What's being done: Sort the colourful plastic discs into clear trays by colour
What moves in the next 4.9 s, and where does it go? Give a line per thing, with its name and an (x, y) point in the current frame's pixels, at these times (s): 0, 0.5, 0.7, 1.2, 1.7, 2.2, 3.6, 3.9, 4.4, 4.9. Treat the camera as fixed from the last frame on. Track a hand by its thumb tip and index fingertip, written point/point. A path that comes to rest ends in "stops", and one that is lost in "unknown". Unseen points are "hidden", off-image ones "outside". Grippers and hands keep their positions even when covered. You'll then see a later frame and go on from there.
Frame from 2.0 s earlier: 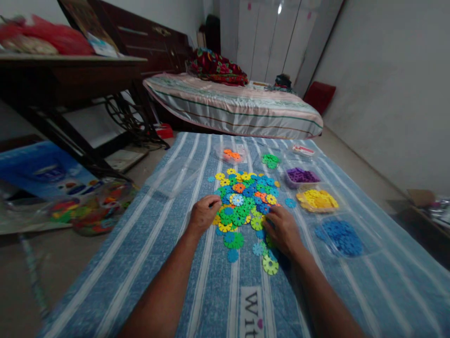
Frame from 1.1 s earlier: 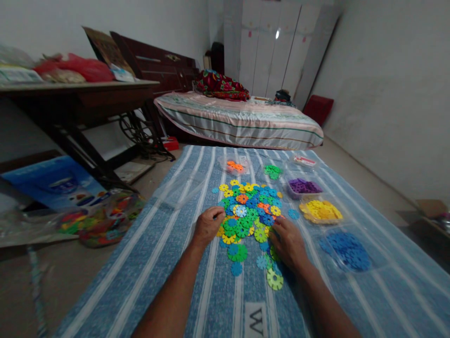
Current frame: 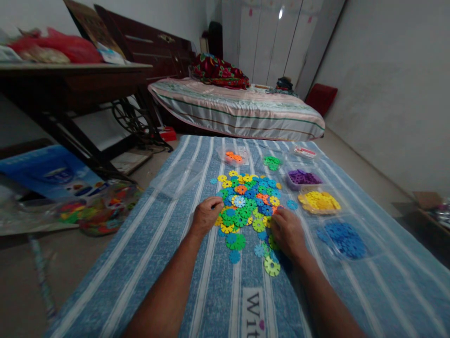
small yellow plastic disc: hidden hidden (266, 220) (274, 209) (275, 211) (301, 197) hidden hidden hidden hidden
right hand: (273, 221)/(271, 225) (268, 224)/(268, 227) (268, 225)/(267, 227) (275, 217)/(270, 220) (277, 218)/(274, 222) (306, 196)/(303, 196) (275, 218)/(274, 216) (275, 218)/(275, 218) (274, 219)/(278, 223) (274, 217)/(276, 216)

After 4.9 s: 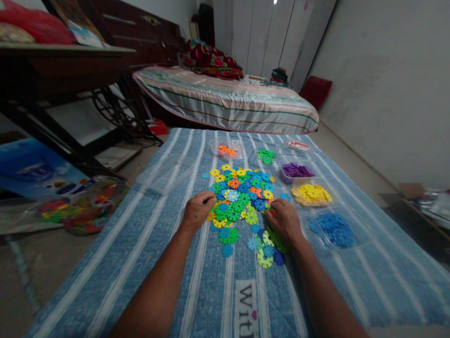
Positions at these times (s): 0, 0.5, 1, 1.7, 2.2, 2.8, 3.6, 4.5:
yellow plastic disc: (268, 194) (266, 194) (269, 197) (305, 189) hidden hidden hidden hidden
right hand: (267, 211)/(269, 210) (268, 199)/(268, 201) (273, 202)/(272, 207) (306, 190)/(304, 187) (273, 208)/(273, 205) (282, 204)/(281, 211) (285, 205)/(282, 211) (275, 210)/(274, 211)

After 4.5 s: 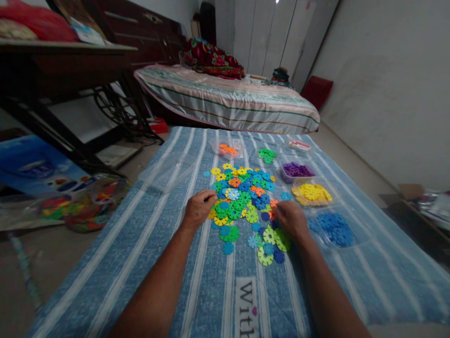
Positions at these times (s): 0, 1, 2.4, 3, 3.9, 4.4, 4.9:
red plastic disc: hidden hidden (286, 218) (284, 218) (278, 217) stops
right hand: (276, 208)/(274, 210) (284, 211)/(282, 208) (286, 223)/(288, 224) (286, 221)/(288, 224) (282, 215)/(280, 219) (280, 217)/(278, 219) (280, 217)/(279, 222)

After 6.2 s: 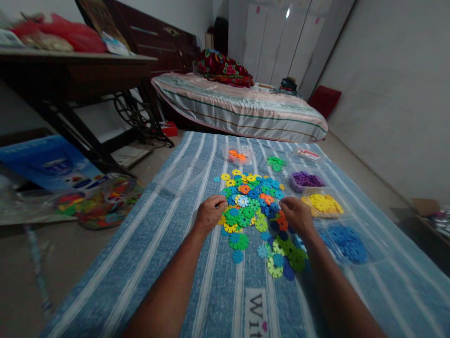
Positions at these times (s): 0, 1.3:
right hand: (282, 204)/(279, 206) (283, 224)/(285, 223)

